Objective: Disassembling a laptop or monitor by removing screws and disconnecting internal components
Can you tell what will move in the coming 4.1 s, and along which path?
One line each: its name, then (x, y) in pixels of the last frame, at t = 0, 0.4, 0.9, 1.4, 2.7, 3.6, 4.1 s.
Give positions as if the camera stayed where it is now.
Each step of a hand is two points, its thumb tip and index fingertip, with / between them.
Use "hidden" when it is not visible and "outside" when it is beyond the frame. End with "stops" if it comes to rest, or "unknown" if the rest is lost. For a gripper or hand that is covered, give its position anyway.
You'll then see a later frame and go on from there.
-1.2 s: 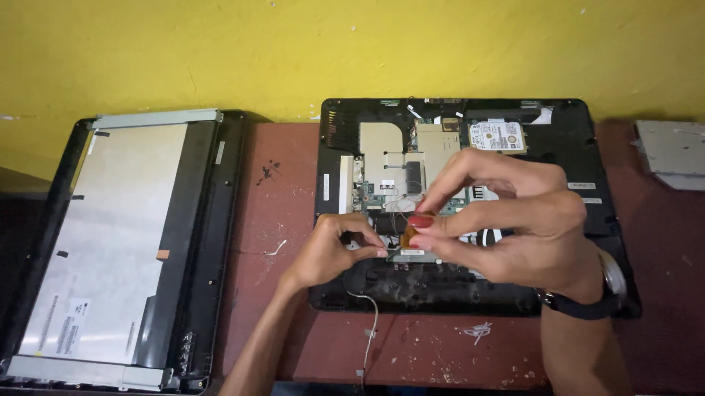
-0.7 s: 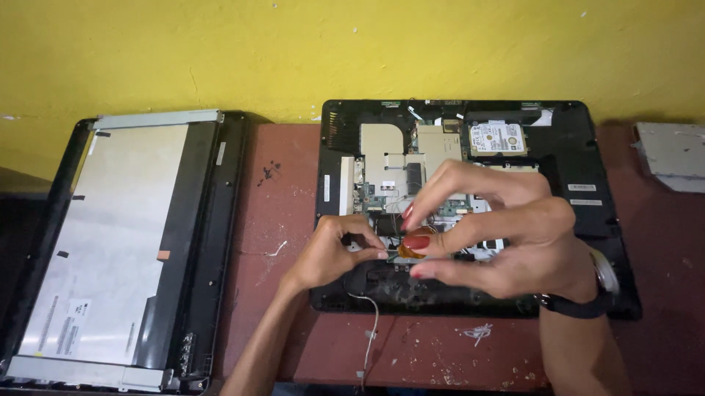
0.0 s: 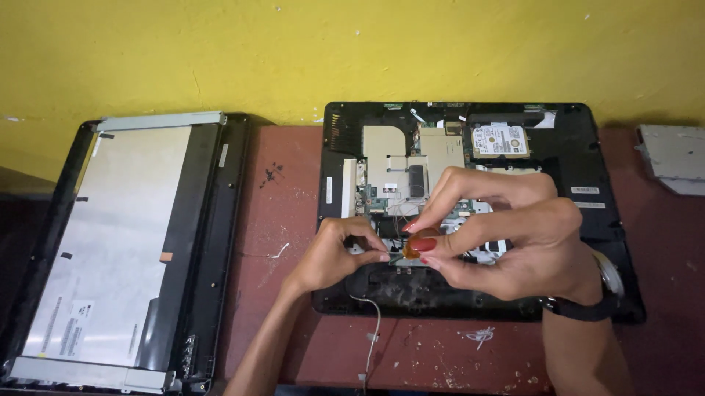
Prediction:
orange-handled screwdriver: (415, 246) (416, 246) (420, 248) (417, 252) (422, 257) (424, 260) (425, 252)
right hand: (426, 262)/(431, 260) (414, 271)/(428, 261) (426, 263)/(447, 262) (420, 263)/(431, 267) (432, 278)/(443, 272) (432, 293)/(433, 273) (433, 265)/(448, 261)

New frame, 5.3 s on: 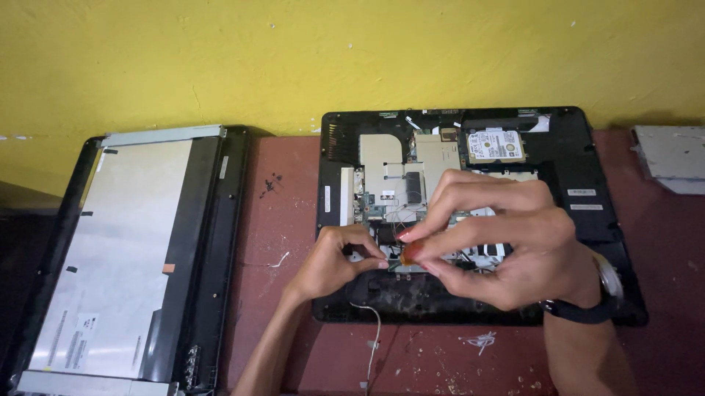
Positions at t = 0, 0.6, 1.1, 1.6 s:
right hand: (413, 260)/(413, 256) (411, 284)/(418, 267) (419, 260)/(411, 256) (412, 282)/(420, 269)

